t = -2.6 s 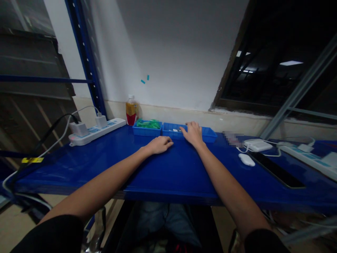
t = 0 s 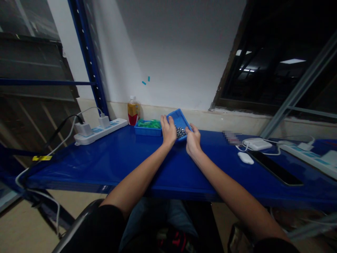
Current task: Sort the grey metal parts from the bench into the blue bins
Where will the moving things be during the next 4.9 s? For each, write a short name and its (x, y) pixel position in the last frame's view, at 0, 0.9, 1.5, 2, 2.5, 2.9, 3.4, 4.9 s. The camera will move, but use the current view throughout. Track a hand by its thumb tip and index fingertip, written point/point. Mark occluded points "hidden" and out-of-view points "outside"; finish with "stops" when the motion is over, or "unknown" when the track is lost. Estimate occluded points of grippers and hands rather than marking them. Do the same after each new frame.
blue plastic bin: (179, 124) (174, 125) (171, 124) (165, 131) (162, 136) (162, 137) (164, 134) hidden
pile of silver screws: (181, 132) (173, 134) hidden hidden hidden hidden (170, 159) (170, 153)
left hand: (170, 116)/(166, 115) (165, 125)/(162, 124) unknown
right hand: (186, 127)/(188, 122) (176, 131)/(183, 126) (173, 133)/(181, 127) (165, 139)/(172, 132) (162, 145)/(167, 136) (162, 147)/(165, 138) (167, 143)/(167, 136) unknown

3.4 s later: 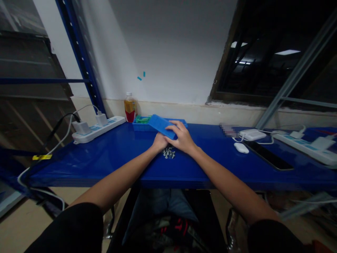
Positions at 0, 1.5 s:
left hand: (171, 133)/(172, 127) (170, 160)/(171, 142)

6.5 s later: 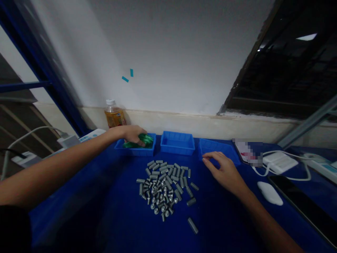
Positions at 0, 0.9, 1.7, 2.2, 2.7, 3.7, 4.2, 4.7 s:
blue plastic bin: (137, 145) (137, 145) (137, 145) (137, 145) (137, 145) (137, 145) (137, 145) (143, 140)
bunch of green packets: (141, 141) (181, 188) (170, 184) (170, 184) (170, 184) (186, 187) (176, 194) (176, 194)
left hand: (144, 145)/(145, 140) (171, 185)/(181, 180) (152, 149)/(148, 145) (152, 158)/(147, 146) (149, 158)/(146, 153) (184, 193)/(184, 177) (164, 182)/(162, 149) (152, 147)/(153, 142)
right hand: (205, 160)/(203, 160) (207, 163)/(204, 163) (199, 176)/(195, 175) (197, 175)/(194, 174) (198, 174)/(195, 173) (196, 172)/(193, 171) (191, 168)/(188, 165) (191, 151)/(194, 143)

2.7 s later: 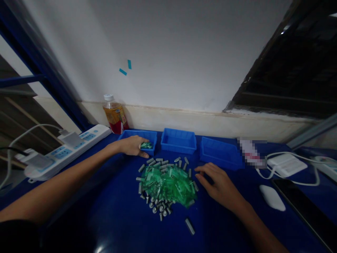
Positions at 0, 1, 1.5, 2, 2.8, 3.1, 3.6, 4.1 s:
blue plastic bin: (138, 141) (138, 141) (138, 141) (143, 137) (141, 140) stops
bunch of green packets: (167, 184) (185, 190) (173, 202) stops
left hand: (148, 157)/(146, 151) (182, 195)/(183, 178) (162, 185)/(162, 150) (152, 145)/(153, 140) (163, 152)/(165, 140) (165, 164)/(168, 153) (166, 238)/(162, 237) (165, 185)/(164, 166)
right hand: (198, 176)/(195, 174) (196, 173)/(193, 172) (191, 170)/(188, 165) (192, 150)/(196, 142) (191, 154)/(192, 147) (194, 157)/(193, 147) (179, 176)/(178, 169) (168, 188)/(164, 181)

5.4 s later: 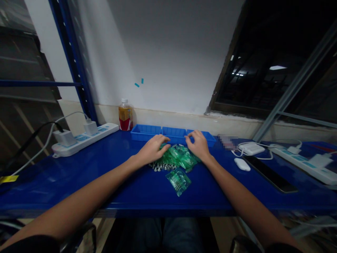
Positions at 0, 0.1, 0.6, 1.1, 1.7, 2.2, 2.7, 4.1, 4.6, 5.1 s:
blue plastic bin: (206, 138) (198, 137) (198, 137) (202, 138) stops
small green packet: hidden hidden hidden hidden (174, 144) (173, 139) (170, 139) (143, 126) (144, 130) (145, 134)
left hand: (170, 147)/(170, 142) (168, 148)/(170, 143) (169, 153)/(167, 152) (168, 152)/(169, 150) (170, 141)/(169, 143) (169, 142)/(166, 143) (165, 134)/(167, 140) (143, 126)/(140, 127) (147, 128)/(144, 126) (162, 150)/(158, 144)
right hand: (187, 138)/(187, 139) (195, 136)/(196, 137) (198, 136)/(199, 138) (175, 153)/(173, 146) (177, 140)/(180, 141) (177, 141)/(178, 138) (180, 143)/(177, 144) (179, 143)/(174, 142) (178, 144)/(174, 144) (174, 148)/(172, 149)

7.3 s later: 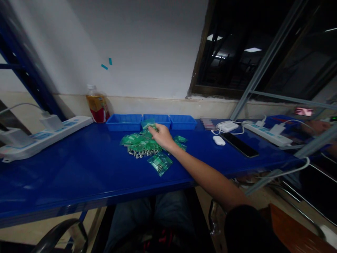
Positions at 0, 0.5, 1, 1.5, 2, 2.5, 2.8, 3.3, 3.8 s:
small green packet: (148, 126) (148, 125) (149, 122) (135, 111) (120, 121) stops
right hand: (149, 127)/(152, 133) (149, 128)/(153, 134) (151, 125)/(148, 126) (152, 128)/(149, 120) (153, 130)/(153, 130) (153, 121)/(153, 126) (157, 123)/(162, 117) (151, 130)/(145, 130) (152, 120)/(149, 126)

